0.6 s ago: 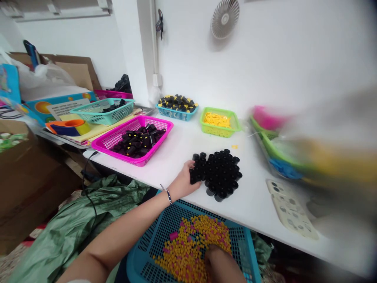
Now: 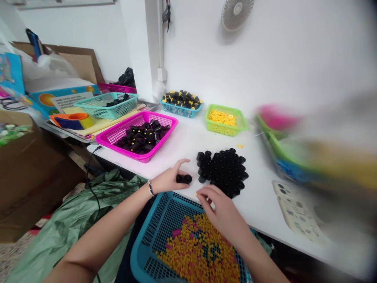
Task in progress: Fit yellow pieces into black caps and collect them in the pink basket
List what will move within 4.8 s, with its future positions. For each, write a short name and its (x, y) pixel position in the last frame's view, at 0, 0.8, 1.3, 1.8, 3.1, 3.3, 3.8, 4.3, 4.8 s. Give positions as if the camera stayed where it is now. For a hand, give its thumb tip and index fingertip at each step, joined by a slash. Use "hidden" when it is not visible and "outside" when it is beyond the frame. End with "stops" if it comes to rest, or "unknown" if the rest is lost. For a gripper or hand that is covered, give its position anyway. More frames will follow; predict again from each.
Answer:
pair of black caps: (184, 179) (181, 179) (181, 180) (181, 180) (181, 176) (181, 176) (179, 177) (175, 179) (179, 176)
small yellow piece: (197, 193) hidden hidden hidden (186, 172) stops
left hand: (187, 188)/(188, 161) (186, 189)/(188, 163) (186, 190)/(187, 162) (186, 190)/(187, 162) (181, 185)/(177, 161) stops
right hand: (201, 196)/(196, 198) (187, 177)/(187, 180) (185, 177)/(186, 176) (184, 180)/(186, 178) (199, 236)/(193, 239) (197, 235)/(194, 240) (183, 181)/(180, 182) (181, 179)/(177, 179) (184, 186)/(176, 179)

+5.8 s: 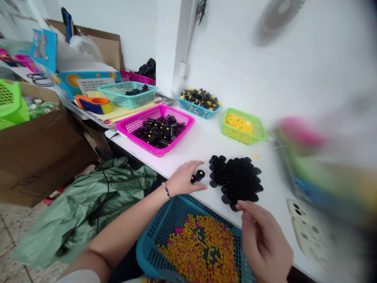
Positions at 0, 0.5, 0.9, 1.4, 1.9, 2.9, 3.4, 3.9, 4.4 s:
pair of black caps: (198, 176) (174, 119) hidden hidden hidden hidden hidden hidden hidden
black cap: hidden hidden hidden (218, 173) (211, 174) (202, 183) (205, 182) (204, 181) (202, 181)
black cap: hidden hidden hidden (220, 167) (215, 168) (202, 174) (195, 177) stops
small yellow piece: (201, 173) (175, 116) hidden hidden hidden hidden hidden hidden hidden
left hand: (206, 188)/(205, 165) (185, 127)/(182, 112) (210, 178)/(226, 152) (219, 187)/(231, 162) (215, 185)/(224, 164) (211, 198)/(213, 171) (204, 191)/(208, 172) (204, 190)/(207, 171) (202, 190)/(204, 169)
right hand: (243, 217)/(237, 204) (235, 251)/(223, 240) (226, 255)/(212, 253) (230, 266)/(213, 259) (222, 265)/(206, 259) (206, 256)/(200, 253) (214, 252)/(206, 254) (215, 179)/(209, 181) (206, 177)/(201, 176)

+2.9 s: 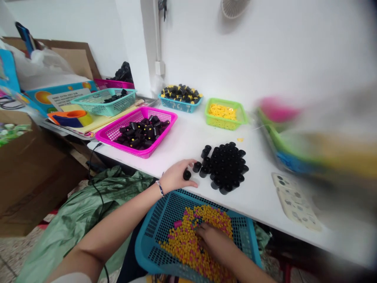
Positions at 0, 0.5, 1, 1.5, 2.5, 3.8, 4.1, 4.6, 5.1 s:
black cap: (187, 167) (181, 171) stops
left hand: (197, 187)/(197, 161) (191, 182)/(193, 163) (190, 181)/(192, 162) (189, 182)/(189, 161) (189, 183)/(186, 156) (182, 178)/(182, 159) (182, 178)/(182, 159) (182, 179)/(180, 158) (182, 179)/(176, 153)
right hand: (205, 242)/(199, 240) (212, 237)/(205, 241) (198, 169)/(193, 171) (192, 169)/(187, 169) (190, 171)/(187, 172) (185, 191)/(181, 191) (182, 169)/(180, 165) (180, 169)/(177, 163) (178, 170)/(176, 167)

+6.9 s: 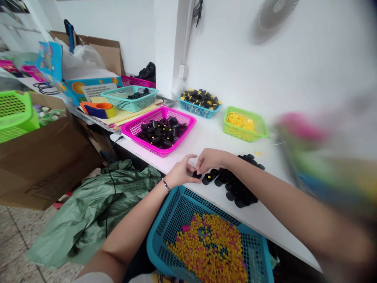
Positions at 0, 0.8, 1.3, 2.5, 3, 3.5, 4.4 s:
pair of black caps: hidden hidden hidden (222, 175) (215, 184) (209, 180) (207, 180)
left hand: (201, 184)/(197, 158) (201, 184)/(197, 158) (201, 184)/(197, 159) (221, 183)/(227, 162) (222, 190)/(222, 182) (216, 191)/(216, 169) (213, 191)/(213, 167)
right hand: (199, 175)/(197, 172) (199, 175)/(197, 172) (198, 175)/(196, 171) (222, 263)/(214, 242) unknown

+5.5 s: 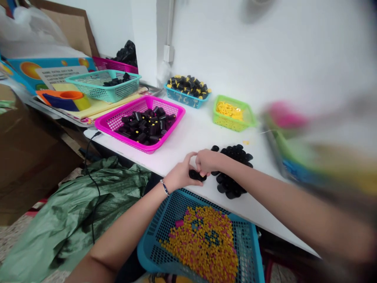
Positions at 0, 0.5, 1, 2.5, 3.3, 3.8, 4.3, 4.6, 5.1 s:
pair of black caps: (197, 175) (197, 174) (198, 176) (191, 173) (194, 174) (191, 173) (198, 175) (198, 160) hidden
small yellow piece: hidden (202, 174) (204, 175) hidden hidden hidden (203, 174) (202, 158) hidden
left hand: (203, 186)/(198, 154) (205, 185)/(200, 156) (200, 188)/(199, 155) (198, 181)/(199, 157) (200, 181)/(199, 158) (197, 181)/(199, 158) (205, 187)/(205, 163) (204, 165)/(206, 155) (211, 159)/(224, 134)
right hand: (203, 175)/(200, 176) (203, 230)/(199, 222) unknown

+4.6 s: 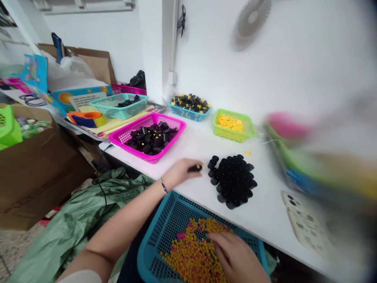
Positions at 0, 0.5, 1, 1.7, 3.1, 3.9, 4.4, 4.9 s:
pair of black caps: hidden (219, 162) (215, 167) (203, 184) (195, 186) stops
left hand: (200, 172)/(202, 164) (207, 167)/(218, 144) (210, 184)/(225, 159) (206, 190)/(213, 180) (200, 197)/(206, 174) stops
right hand: (219, 244)/(207, 238) (221, 270)/(208, 253) (219, 265)/(209, 255) (218, 254)/(211, 257) (209, 190)/(201, 190) (203, 218)/(198, 213) (202, 248)/(199, 254) (202, 253)/(200, 257)

